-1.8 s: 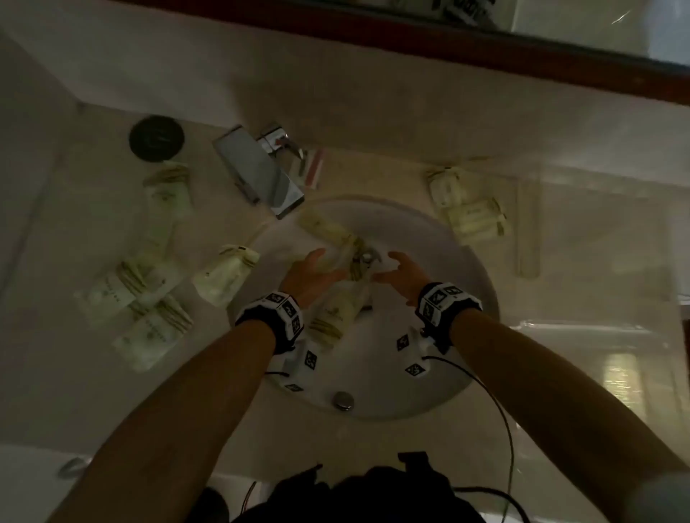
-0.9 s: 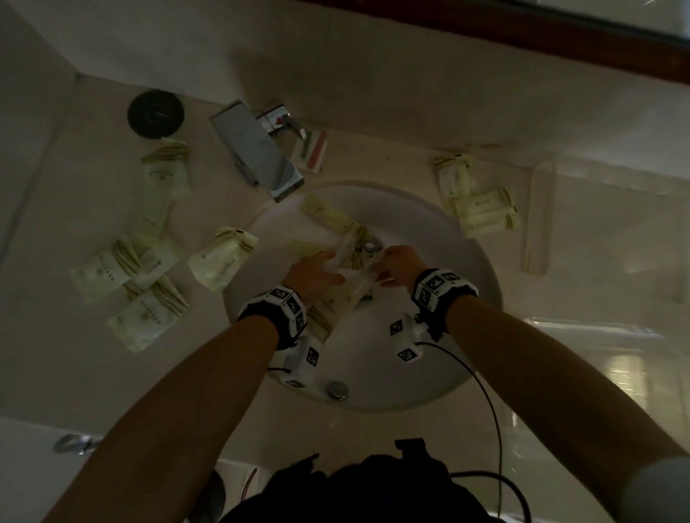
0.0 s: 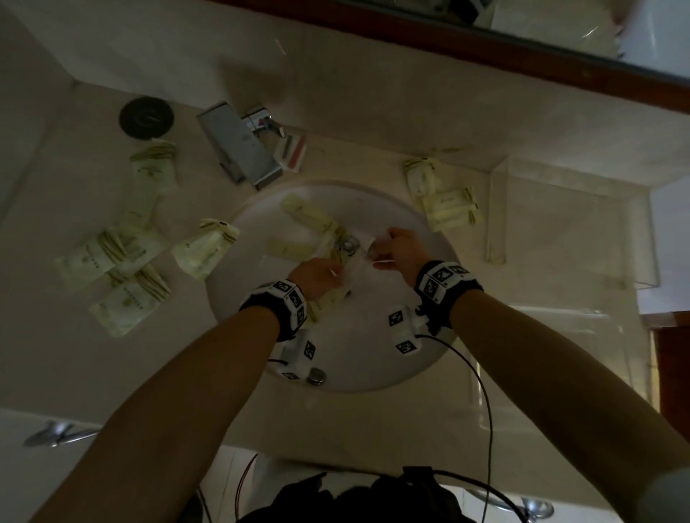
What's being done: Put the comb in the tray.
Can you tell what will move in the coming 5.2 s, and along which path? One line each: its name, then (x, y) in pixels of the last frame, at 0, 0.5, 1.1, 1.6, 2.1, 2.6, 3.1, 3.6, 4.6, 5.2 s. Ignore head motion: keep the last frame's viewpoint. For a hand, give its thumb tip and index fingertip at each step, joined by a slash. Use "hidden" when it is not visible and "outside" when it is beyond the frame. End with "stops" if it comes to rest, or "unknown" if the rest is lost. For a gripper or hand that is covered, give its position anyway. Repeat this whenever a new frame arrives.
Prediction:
comb in clear wrapper: (345, 278) (336, 277) (339, 285) (336, 286) (340, 290) (347, 283) (379, 273) (446, 291) (555, 345) (548, 350)
comb in clear wrapper: (320, 250) (320, 250) (320, 250) (320, 250) (322, 255) (334, 247) (356, 221) (407, 221) (505, 259) (503, 278)
left hand: (343, 279)/(340, 273) (335, 267)/(333, 273) (317, 273)/(312, 264) (310, 269)/(303, 269) (313, 271)/(296, 248) (320, 255)/(314, 267) (347, 235)/(339, 240) (406, 243)/(396, 245) (529, 296)/(515, 288) (534, 314)/(524, 302)
right hand: (373, 253)/(373, 242) (370, 242)/(377, 228) (377, 249)/(375, 245) (363, 256)/(366, 250) (364, 265)/(375, 251) (372, 259)/(384, 245) (411, 239)/(410, 236) (483, 251)/(482, 243) (605, 335)/(598, 323) (581, 336)/(583, 344)

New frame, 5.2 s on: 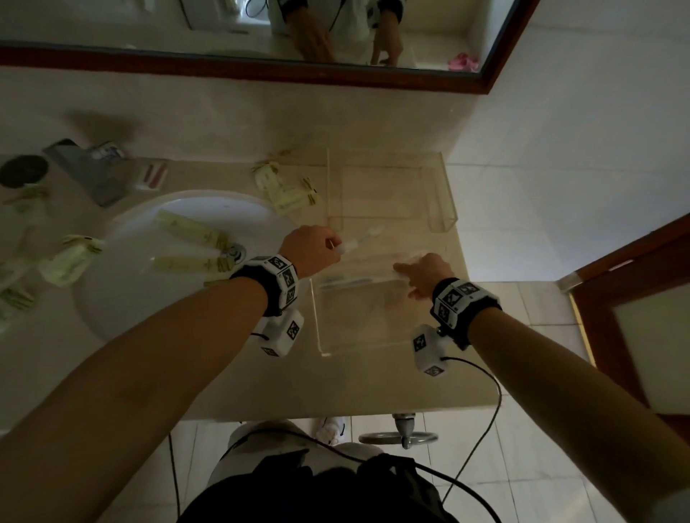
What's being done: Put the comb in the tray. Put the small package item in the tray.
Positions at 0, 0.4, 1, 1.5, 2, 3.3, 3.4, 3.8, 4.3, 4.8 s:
comb in clear wrapper: (367, 279) (380, 279) (376, 294) (373, 288) (366, 283) (366, 283) (366, 283) (366, 283) hidden hidden
comb in clear wrapper: (351, 244) (379, 266) (376, 278) (371, 274) (368, 271) (364, 270) (364, 270) (364, 270) hidden hidden
shallow clear plastic tray: (377, 304) (377, 304) (379, 304) (370, 284) (371, 281) stops
left hand: (342, 250)/(339, 246) (364, 276)/(365, 268) (366, 296)/(375, 280) (350, 279)/(367, 265) (342, 266)/(347, 258) (334, 268)/(349, 253) (341, 259)/(347, 242) (278, 230)/(275, 205) (231, 221)/(226, 197) (229, 216)/(227, 195)
right hand: (394, 264)/(406, 274) (412, 269)/(414, 257) (403, 279)/(410, 265) (400, 276)/(404, 274) (396, 273)/(391, 252) (399, 268)/(386, 248) (392, 259)/(383, 239) (323, 232)/(323, 202) (270, 225)/(277, 195) (283, 210)/(289, 194)

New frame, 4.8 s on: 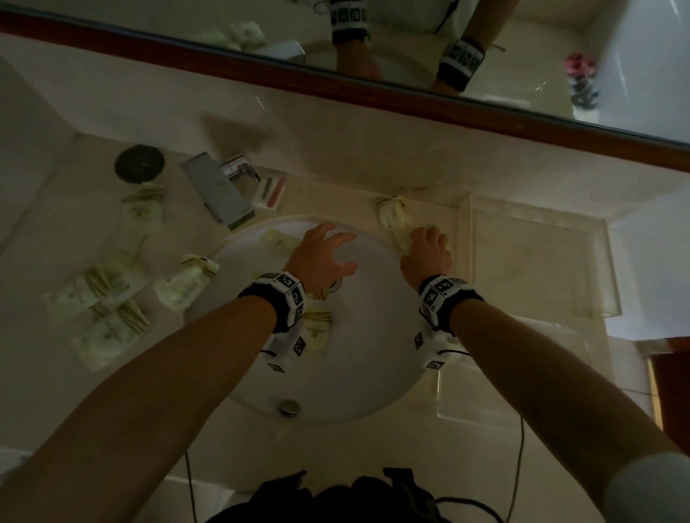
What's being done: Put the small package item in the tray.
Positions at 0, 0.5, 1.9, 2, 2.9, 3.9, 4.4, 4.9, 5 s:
small cream striped packet: (420, 237) (439, 215) (345, 241) (344, 240) (351, 247) (425, 288) (463, 311) stops
small cream striped packet: (392, 215) (392, 215) (394, 217) (395, 217) (380, 261) (445, 320) (496, 346) (479, 385) (475, 388)
left hand: (356, 263)/(353, 234) (372, 254)/(365, 226) (344, 240)/(335, 247) (343, 240)/(335, 247) (357, 250)/(356, 249) (433, 298)/(421, 301) (474, 329)/(463, 327) (462, 332)/(475, 314) (462, 334)/(473, 306)
right hand: (409, 260)/(416, 239) (447, 220)/(440, 205) (388, 220)/(409, 227) (387, 221)/(408, 228) (378, 261)/(375, 249) (453, 318)/(449, 302) (509, 338)/(503, 322) (493, 384)/(485, 364) (487, 386)/(479, 368)

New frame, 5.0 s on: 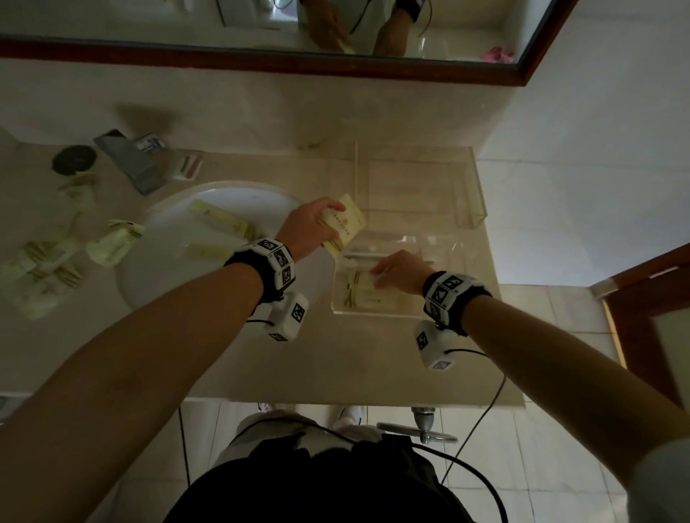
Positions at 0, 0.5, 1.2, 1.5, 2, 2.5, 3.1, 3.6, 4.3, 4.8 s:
small cream striped packet: (343, 223) (345, 228) (412, 281) (419, 294) (418, 293) (415, 281) stops
left hand: (336, 235)/(343, 212) (338, 240)/(338, 211) (376, 274)/(385, 251) (369, 286)/(386, 277) (364, 286)/(388, 270) (360, 292)/(387, 273) (365, 293)/(387, 260) (367, 285)/(391, 255) (314, 248)/(315, 214) (223, 240)/(216, 209)
right hand: (375, 284)/(372, 274) (372, 267)/(381, 257) (421, 269)/(414, 264) (431, 279)/(423, 276) (414, 293)/(417, 278) (414, 301)/(409, 263) (416, 297)/(405, 247) (417, 291)/(409, 245) (353, 253)/(356, 214) (263, 244)/(269, 205)

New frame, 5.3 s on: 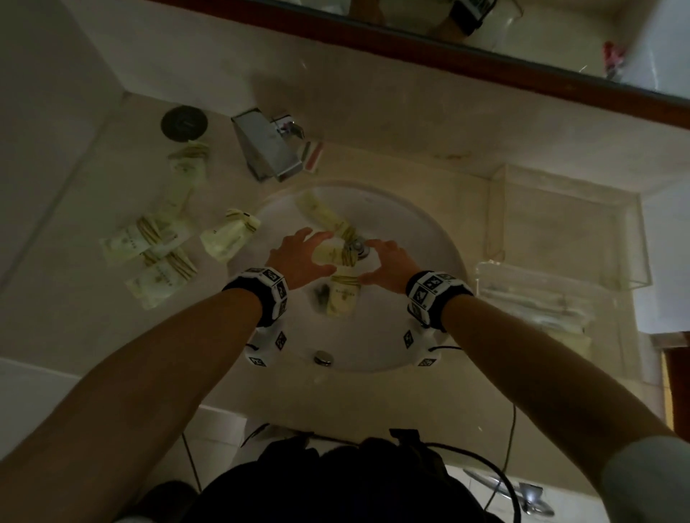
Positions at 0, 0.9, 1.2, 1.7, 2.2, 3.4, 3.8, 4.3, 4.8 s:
small cream striped packet: (343, 295) (343, 295) (339, 295) (336, 262) (326, 255) (303, 253) (315, 264) (354, 274) (414, 289)
small cream striped packet: (230, 235) (230, 235) (230, 235) (230, 235) (230, 235) (231, 221) (279, 239) (336, 252) (383, 265)
left hand: (335, 267)/(329, 231) (331, 269)/(322, 247) (332, 276)/(326, 266) (331, 264)/(316, 261) (309, 252)/(307, 254) (230, 226)/(221, 218) (277, 235)/(276, 222) (335, 261)/(330, 254) (378, 264)/(371, 260)
right hand: (355, 278)/(366, 242) (348, 283)/(353, 262) (348, 281)/(350, 280) (347, 257)/(343, 251) (328, 248)/(328, 244) (308, 243)/(304, 240) (317, 248)/(314, 229) (352, 250)/(349, 251) (415, 258)/(410, 261)

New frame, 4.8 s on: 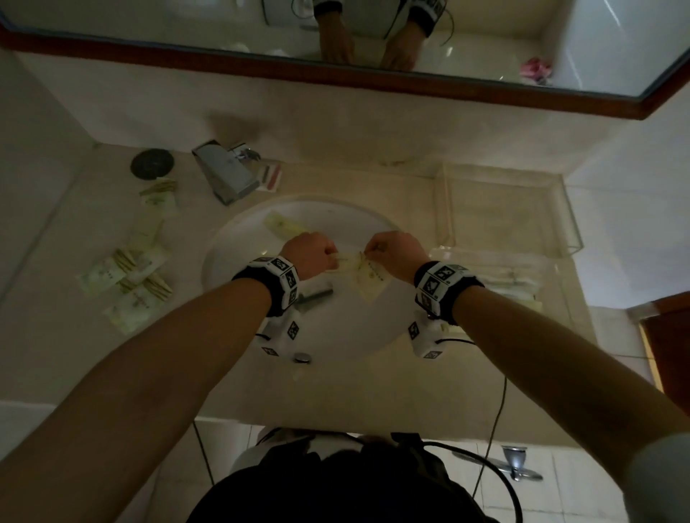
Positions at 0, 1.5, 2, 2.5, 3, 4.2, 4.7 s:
small cream striped packet: (370, 276) (468, 318) stops
small cream striped packet: (343, 262) (458, 272) (504, 287) (528, 316) (527, 325) (525, 324) (518, 326)
left hand: (338, 262)/(333, 260) (440, 270)/(431, 277) (490, 291)/(475, 287) (476, 315)/(494, 295) (471, 308)/(495, 295) (466, 327)/(488, 293) (449, 298)/(454, 254)
right hand: (370, 251)/(367, 255) (478, 301)/(475, 302) (506, 285)/(501, 277) (543, 305)/(514, 294) (524, 303)/(514, 299) (515, 329)/(501, 294) (478, 304)/(474, 252)

